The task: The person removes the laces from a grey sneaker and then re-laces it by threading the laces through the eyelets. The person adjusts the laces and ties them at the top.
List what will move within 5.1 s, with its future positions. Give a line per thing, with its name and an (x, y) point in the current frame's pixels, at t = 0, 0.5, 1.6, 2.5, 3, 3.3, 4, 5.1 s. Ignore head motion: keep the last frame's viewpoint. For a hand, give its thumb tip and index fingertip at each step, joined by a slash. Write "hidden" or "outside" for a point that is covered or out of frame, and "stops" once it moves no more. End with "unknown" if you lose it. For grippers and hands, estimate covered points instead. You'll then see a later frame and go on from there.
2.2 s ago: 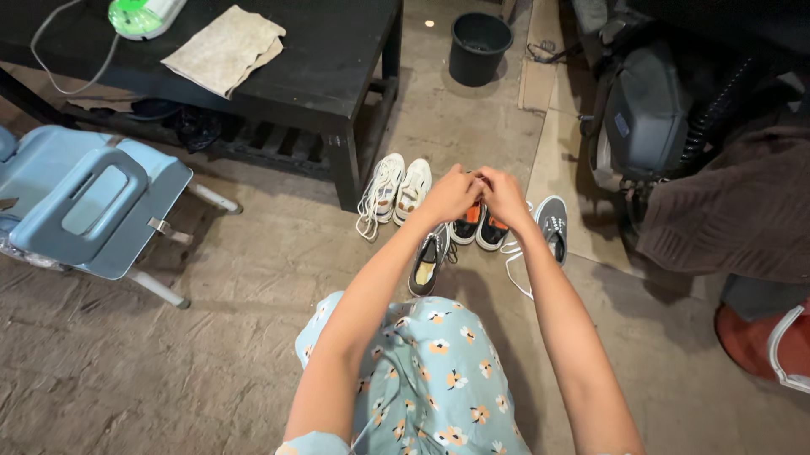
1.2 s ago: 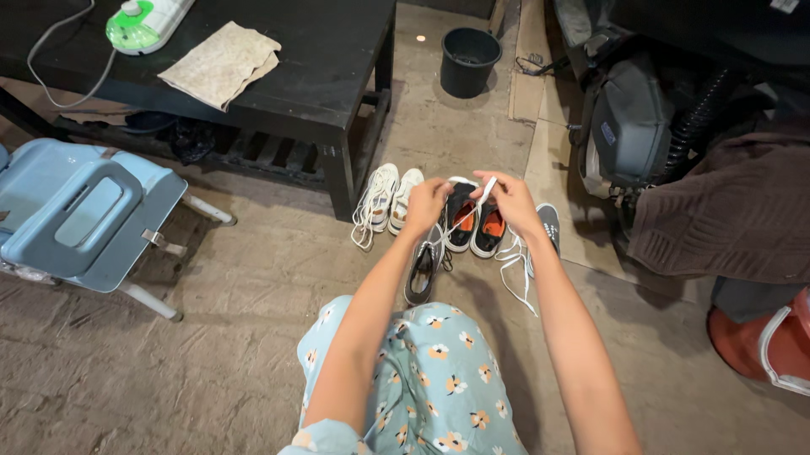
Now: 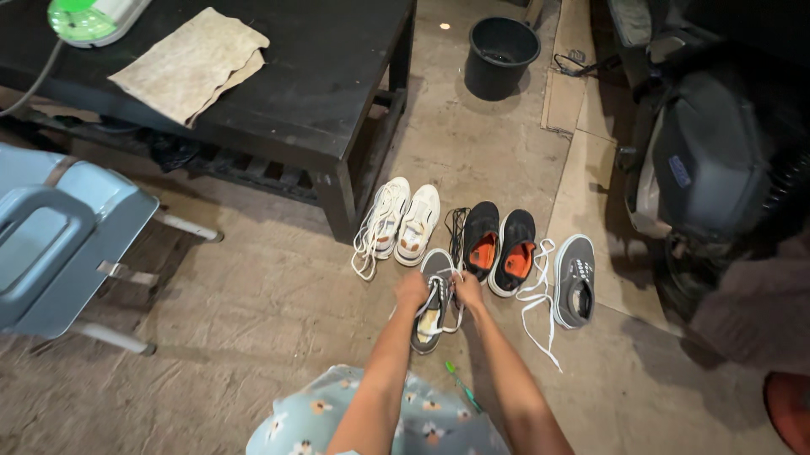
grey sneaker: (433, 301) (431, 293) (430, 293) (423, 304) (419, 322) (435, 329) (476, 253) (441, 272)
white shoelace: (445, 301) (438, 291) (428, 301) (452, 298) (433, 317) (440, 301) (479, 262) (447, 282)
left hand: (427, 283)/(423, 280) (433, 286)/(427, 275) (415, 323)/(403, 311) (451, 242)/(444, 249) (458, 250)/(455, 270) (451, 258)/(433, 268) (472, 279)/(468, 278) (447, 280)/(436, 265)
right hand: (446, 264)/(445, 273) (433, 270)/(436, 266) (424, 282)/(441, 263) (471, 237)/(466, 225) (418, 303)/(431, 297) (440, 298)/(445, 301) (485, 258)/(490, 260) (452, 277)/(465, 278)

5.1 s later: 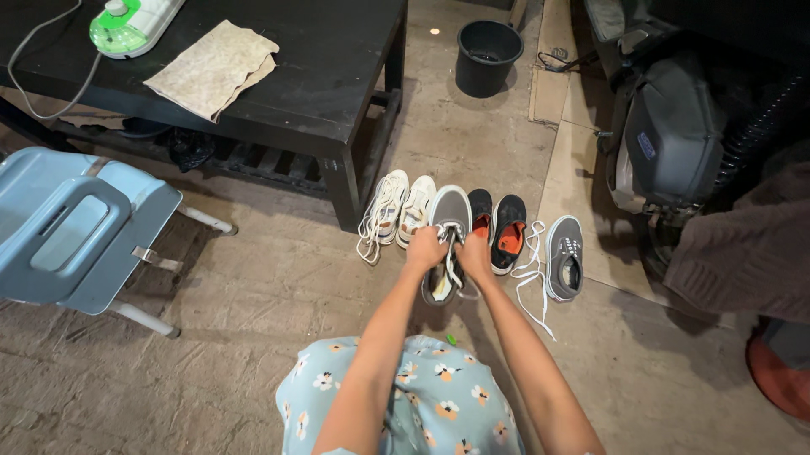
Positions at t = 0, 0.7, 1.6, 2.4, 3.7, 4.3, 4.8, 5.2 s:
grey sneaker: (445, 243) (431, 281) (431, 281) (431, 281) (436, 269) (432, 286) stops
white shoelace: (451, 246) (439, 269) (457, 222) (448, 251) (446, 241) (467, 206) (464, 227) (460, 231)
left hand: (450, 242)/(441, 232) (442, 201)/(442, 211) (487, 168)/(480, 171) (436, 252)/(435, 249) (437, 251)/(436, 250) (482, 160)/(484, 151) (491, 176)/(490, 171) (496, 181)/(494, 173)
right hand: (454, 242)/(466, 244) (452, 236)/(447, 237) (491, 177)/(487, 171) (465, 222)/(462, 221) (450, 232)/(450, 235) (498, 167)/(494, 159) (502, 176)/(501, 168) (501, 173)/(499, 166)

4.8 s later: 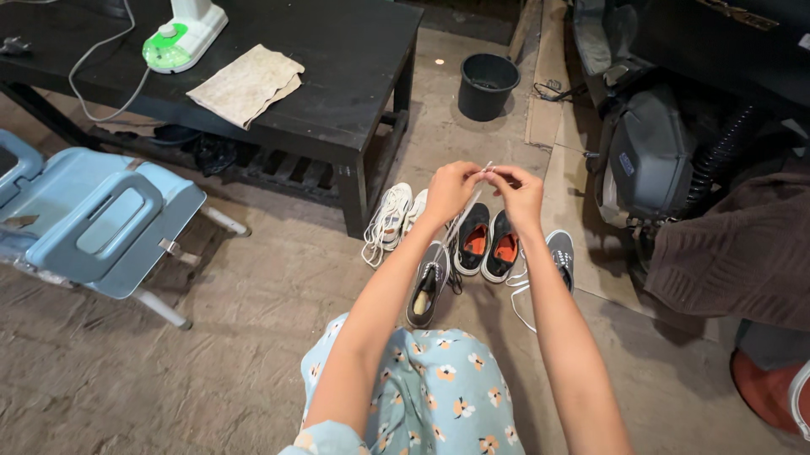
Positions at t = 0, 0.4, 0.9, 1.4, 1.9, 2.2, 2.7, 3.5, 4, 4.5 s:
grey sneaker: (428, 283) (428, 283) (428, 283) (445, 274) (451, 255) (477, 207) (548, 176) (554, 191) (547, 194) (542, 197)
white shoelace: (459, 217) (456, 222) (462, 289) (452, 294) (446, 289) (473, 224) (546, 191) (549, 205) stops
left hand: (481, 174)/(481, 171) (486, 180)/(484, 174) (457, 278)/(460, 280) (449, 271)/(437, 264) (451, 262)/(439, 237) (476, 211)/(460, 186) (540, 195)/(515, 152) (545, 211)/(519, 169) (539, 216)/(517, 171) (538, 218)/(516, 171)
right hand: (491, 175)/(490, 169) (490, 173)/(488, 167) (473, 233)/(475, 236) (439, 265)/(455, 271) (452, 259)/(456, 263) (487, 213)/(490, 210) (561, 185)/(566, 173) (568, 202)/(570, 191) (552, 205)/(558, 194) (553, 197)/(554, 190)

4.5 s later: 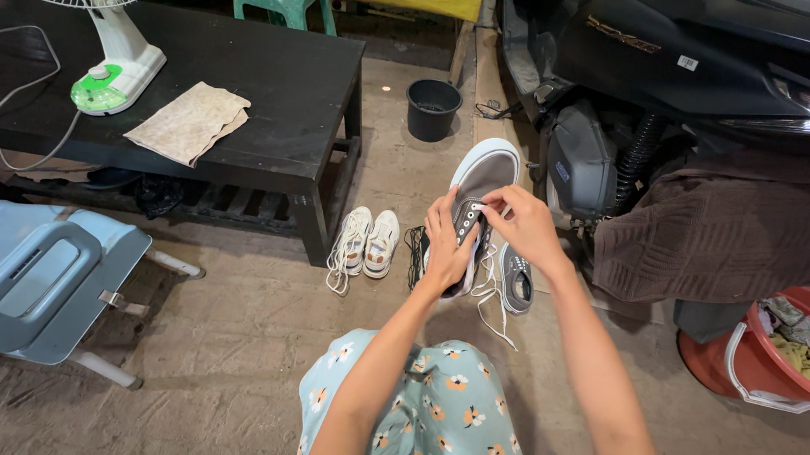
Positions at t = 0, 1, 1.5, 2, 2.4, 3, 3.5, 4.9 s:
grey sneaker: (473, 210) (463, 206) (463, 207) (464, 202) (461, 206) (461, 201) (462, 206) (452, 206)
white shoelace: (480, 212) (474, 241) (478, 236) (475, 199) (473, 202) (469, 210) (471, 235) (478, 211)
left hand: (476, 229)/(451, 188) (466, 216)/(435, 188) (469, 214)/(436, 188) (478, 216)/(439, 197) (471, 214)/(433, 195) (463, 215)/(430, 187) (462, 216)/(437, 191) (445, 216)/(440, 204)
right hand: (486, 209)/(487, 202) (474, 216)/(486, 199) (487, 207)/(486, 200) (481, 211)/(482, 203) (477, 207)/(478, 206) (478, 211)/(483, 204) (479, 225)/(486, 205) (508, 217)/(507, 220)

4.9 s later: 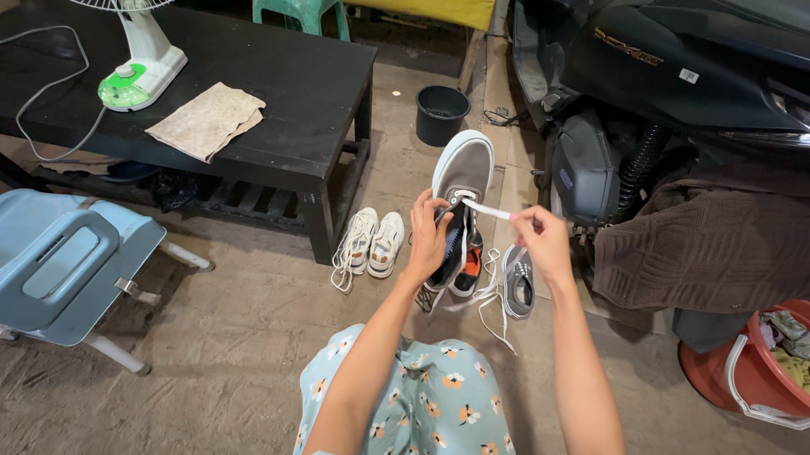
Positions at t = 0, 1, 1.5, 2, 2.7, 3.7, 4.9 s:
grey sneaker: (458, 205) (437, 197) (445, 204) (471, 237) (464, 224) (474, 246) (470, 250)
white shoelace: (483, 211) (464, 212) (471, 217) (482, 220) (464, 222) (485, 219) (473, 225)
left hand: (451, 215)/(446, 203) (428, 204)/(423, 192) (437, 214)/(443, 207) (468, 244)/(479, 242) (451, 225)/(462, 225) (461, 247)/(472, 248) (459, 247)/(470, 247)
right hand: (512, 218)/(511, 221) (493, 239)/(492, 245) (499, 222)/(490, 236) (481, 175)/(476, 170) (475, 261)/(473, 261) (499, 229)/(498, 216) (496, 216)/(497, 210)

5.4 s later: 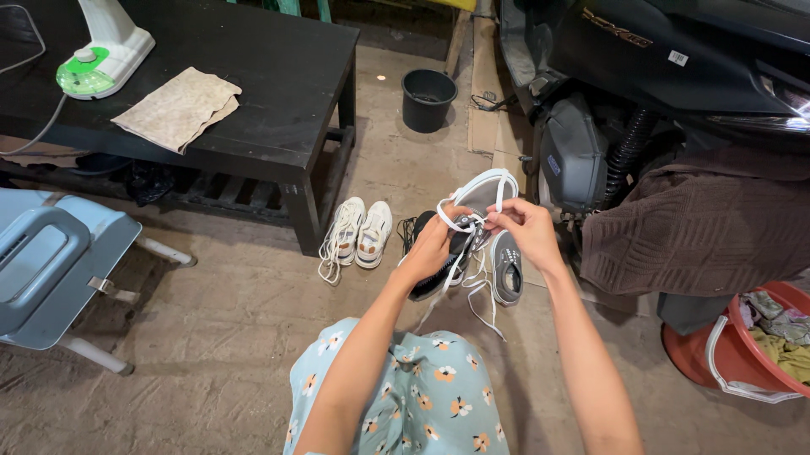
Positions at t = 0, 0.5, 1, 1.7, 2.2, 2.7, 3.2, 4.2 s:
left hand: (450, 232)/(467, 213) (447, 233)/(467, 213) (447, 234)/(467, 211) (446, 229)/(459, 205) (446, 232)/(459, 207) (448, 231)/(454, 206) (451, 237)/(462, 220) (480, 243)/(468, 219)
right hand: (493, 216)/(489, 212) (475, 225)/(481, 216) (487, 221)/(485, 214) (487, 221)/(489, 214) (482, 219)/(484, 209) (478, 225)/(472, 215) (486, 240)/(479, 233) (487, 225)/(488, 222)

